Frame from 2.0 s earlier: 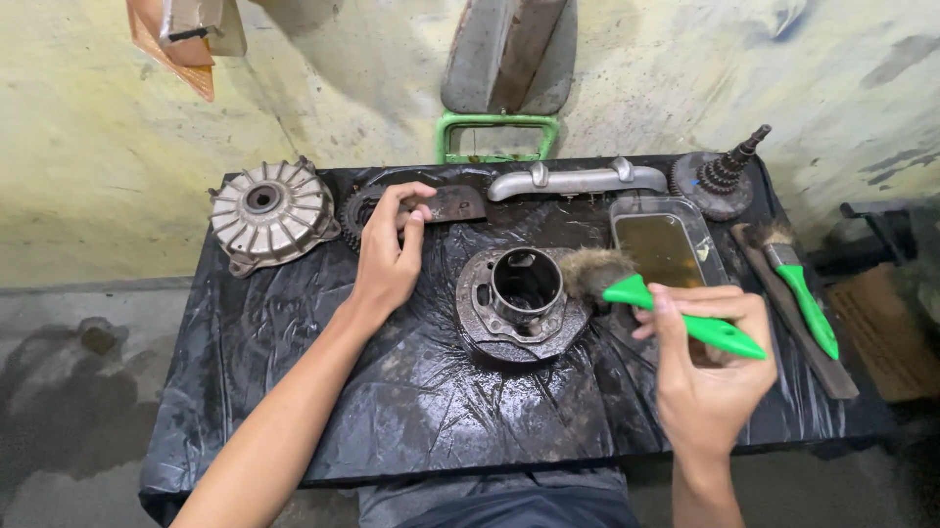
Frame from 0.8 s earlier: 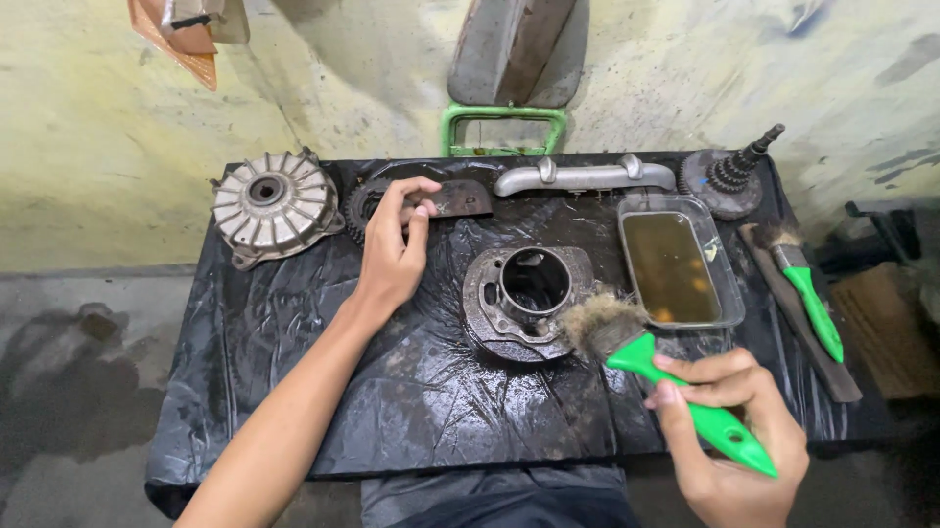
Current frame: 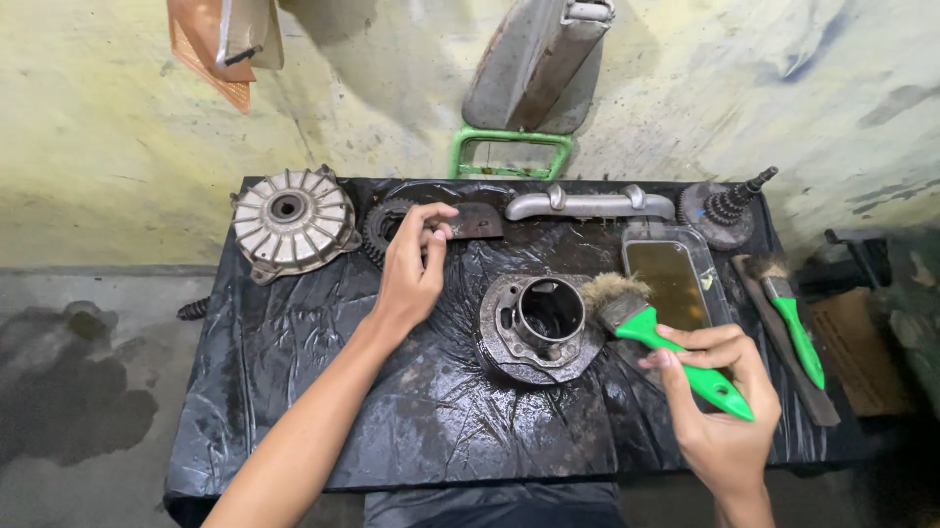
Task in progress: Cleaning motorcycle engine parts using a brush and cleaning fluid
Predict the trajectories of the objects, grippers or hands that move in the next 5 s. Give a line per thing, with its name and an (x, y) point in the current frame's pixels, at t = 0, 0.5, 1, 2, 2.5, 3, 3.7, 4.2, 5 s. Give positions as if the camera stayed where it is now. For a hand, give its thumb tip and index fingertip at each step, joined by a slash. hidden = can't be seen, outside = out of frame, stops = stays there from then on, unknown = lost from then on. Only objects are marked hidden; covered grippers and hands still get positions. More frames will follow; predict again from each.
green-handled brush with bushy bristles: (661, 343) (637, 317) (667, 365) (677, 412) (669, 440) (601, 429) (623, 433) (521, 337) (506, 282)
right hand: (665, 354)/(683, 368) (644, 330)/(659, 339) (676, 369)/(692, 389) (671, 425)/(693, 432) (665, 455)/(693, 475) (603, 452)/(631, 457) (630, 445)/(655, 445) (520, 321)/(516, 310) (496, 276)/(501, 250)

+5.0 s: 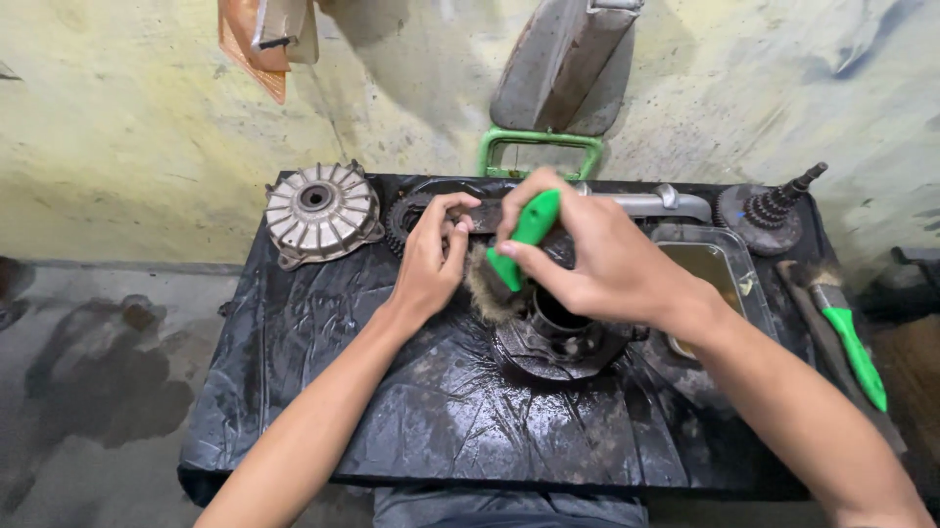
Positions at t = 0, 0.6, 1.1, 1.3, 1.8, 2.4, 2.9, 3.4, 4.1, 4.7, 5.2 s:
green-handled brush with bushy bristles: (513, 257) (536, 211) (529, 234) (518, 304) (571, 205) (679, 229) (710, 318) (703, 368) (674, 391) (577, 435) (549, 404)
right hand: (502, 251)/(508, 224) (527, 185)/(532, 170) (522, 213)/(528, 198) (497, 291)/(500, 283) (566, 185)/(567, 172) (680, 210)/(713, 200) (725, 303)/(754, 309) (732, 355)/(764, 370) (697, 380)/(739, 399) (535, 472)/(561, 450) (557, 433)/(542, 435)

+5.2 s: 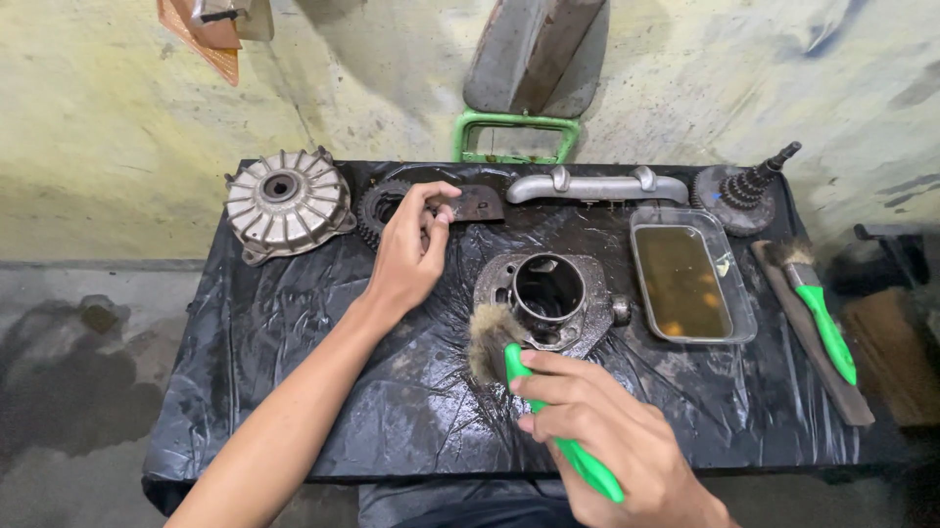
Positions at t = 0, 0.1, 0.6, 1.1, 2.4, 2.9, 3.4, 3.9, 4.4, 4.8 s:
green-handled brush with bushy bristles: (535, 396) (530, 374) (515, 291) (510, 294) (672, 259) (679, 394) (672, 285) (693, 324) (653, 276) (696, 380)
right hand: (544, 425)/(528, 429) (539, 410)/(524, 413) (516, 302)/(526, 309) (503, 306)/(517, 296) (673, 255)/(707, 261) (687, 400)/(717, 430) (678, 281)/(701, 306) (705, 324)/(734, 346) (657, 280)/(683, 291) (702, 381)/(732, 407)

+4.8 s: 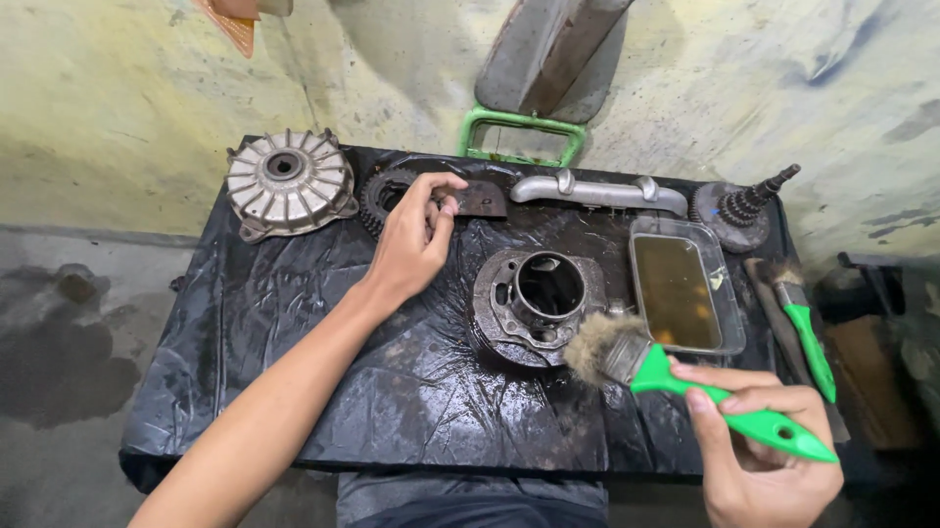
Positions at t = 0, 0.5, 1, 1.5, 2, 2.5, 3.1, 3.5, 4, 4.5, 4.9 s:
green-handled brush with bushy bristles: (690, 386) (678, 398) (676, 301) (679, 319) (689, 334) (660, 291) (653, 280) (694, 341) (659, 299) (657, 287) (675, 342)
right hand: (696, 388)/(724, 414) (678, 401)/(705, 432) (675, 303)/(701, 321) (676, 320)/(704, 341) (692, 335)/(715, 353) (662, 297)/(682, 311) (653, 286)/(678, 296) (700, 344)/(723, 365) (657, 310)/(678, 327) (654, 298)/(675, 312) (677, 364)/(694, 396)

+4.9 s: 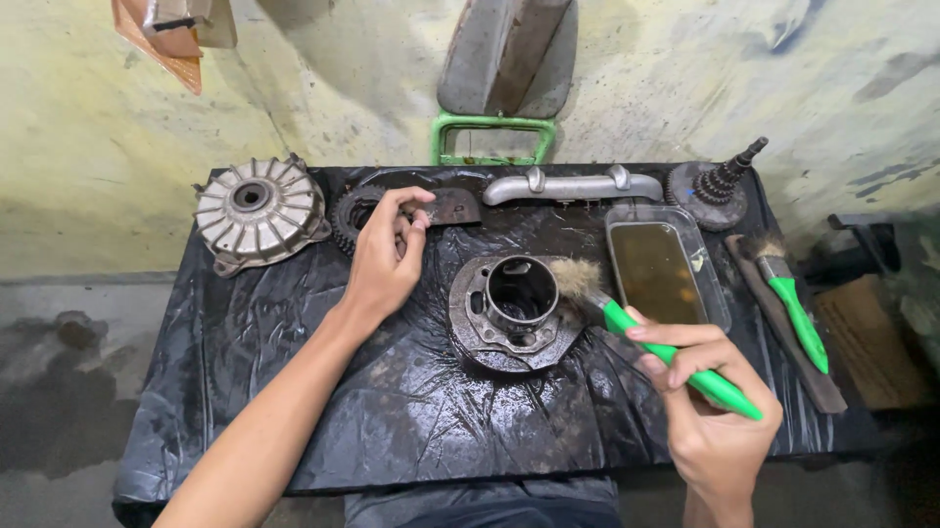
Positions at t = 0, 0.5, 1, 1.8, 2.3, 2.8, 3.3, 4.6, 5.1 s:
green-handled brush with bushy bristles: (646, 334) (625, 307) (607, 274) (612, 271) (668, 357) (670, 357) (661, 359) (648, 291) (615, 259)
right hand: (651, 356)/(669, 387) (634, 325)/(650, 353) (615, 285)/(625, 309) (621, 269)/(633, 299) (684, 368)/(707, 390) (692, 355)/(712, 375) (686, 359)/(706, 371) (670, 293)/(683, 311) (625, 254)/(640, 270)

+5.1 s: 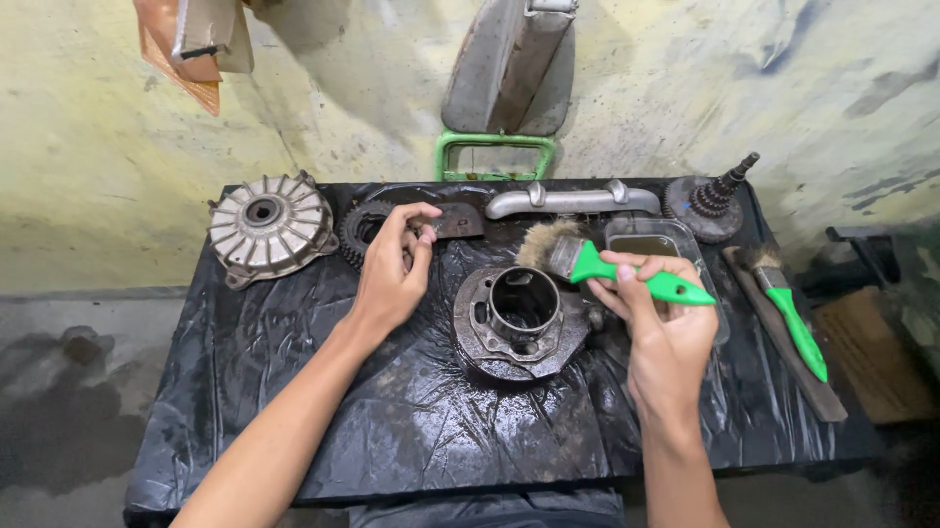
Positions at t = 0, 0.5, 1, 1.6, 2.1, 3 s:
green-handled brush with bushy bristles: (613, 270) (673, 329) (620, 282) (634, 291) (660, 337) (631, 402)
right hand: (622, 265)/(637, 280) (690, 330)/(708, 349) (632, 285)/(644, 302) (645, 292)/(657, 308) (675, 339)/(691, 364) (642, 402)/(664, 439)

